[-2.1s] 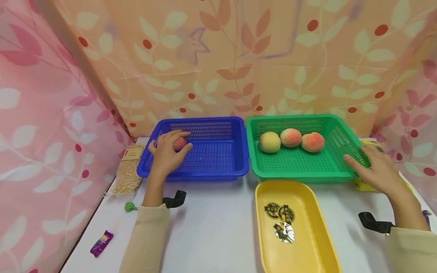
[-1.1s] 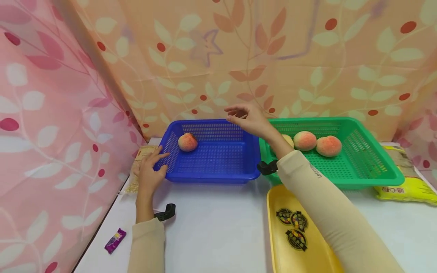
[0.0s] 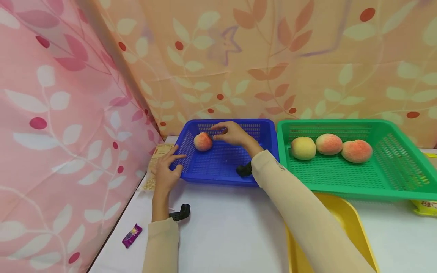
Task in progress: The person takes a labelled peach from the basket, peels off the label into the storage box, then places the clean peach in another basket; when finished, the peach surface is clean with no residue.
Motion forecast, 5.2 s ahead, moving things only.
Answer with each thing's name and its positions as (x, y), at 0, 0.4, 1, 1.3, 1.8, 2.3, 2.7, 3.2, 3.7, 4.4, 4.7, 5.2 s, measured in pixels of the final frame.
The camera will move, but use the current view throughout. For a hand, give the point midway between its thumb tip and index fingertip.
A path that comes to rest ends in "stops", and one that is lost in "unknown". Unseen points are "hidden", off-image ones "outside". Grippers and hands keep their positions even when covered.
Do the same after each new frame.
pink and yellow peach: (203, 142) (203, 142) (203, 142) (206, 143) (218, 144) (224, 144) (225, 148) (218, 148) (227, 149) (230, 149) (231, 149) (229, 134)
right hand: (211, 134) (206, 139) (202, 142) (202, 142) (220, 143) (223, 141) (232, 140) (217, 148) (228, 142) (228, 150) (230, 149) (227, 132)

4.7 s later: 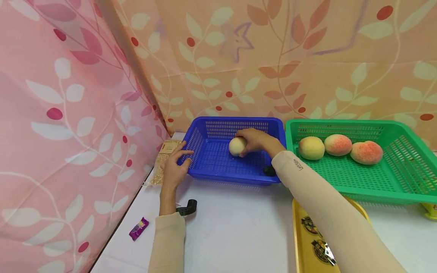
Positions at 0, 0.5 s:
pink and yellow peach: (238, 146) (238, 131)
right hand: (237, 147) (235, 129)

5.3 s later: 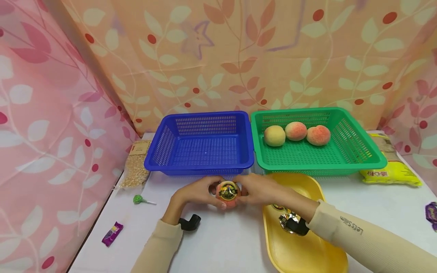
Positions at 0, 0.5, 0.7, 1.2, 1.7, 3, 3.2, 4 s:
pink and yellow peach: (228, 195) (229, 198) (230, 199) (230, 200) stops
round black and gold label: (228, 191) (231, 195) (232, 197) (231, 199) (233, 204) (270, 196) (277, 200) (283, 237)
right hand: (233, 194) (236, 193) (228, 187) (223, 197) (224, 202) (266, 190) (274, 196) (279, 233)

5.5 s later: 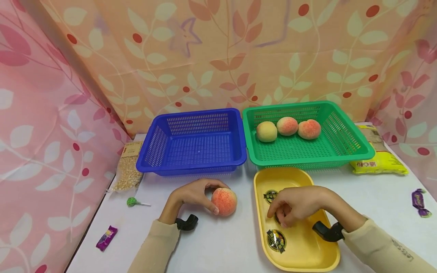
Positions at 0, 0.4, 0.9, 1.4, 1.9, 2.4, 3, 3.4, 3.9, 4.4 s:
pink and yellow peach: (224, 202) (224, 207) (230, 186) (270, 132) (285, 128) (288, 138) (283, 142) stops
left hand: (223, 204) (223, 209) (230, 188) (271, 134) (287, 127) (289, 137) (283, 138) (283, 137) (284, 136) (286, 126)
right hand: (277, 224) (294, 178) (363, 136) (356, 141) stops

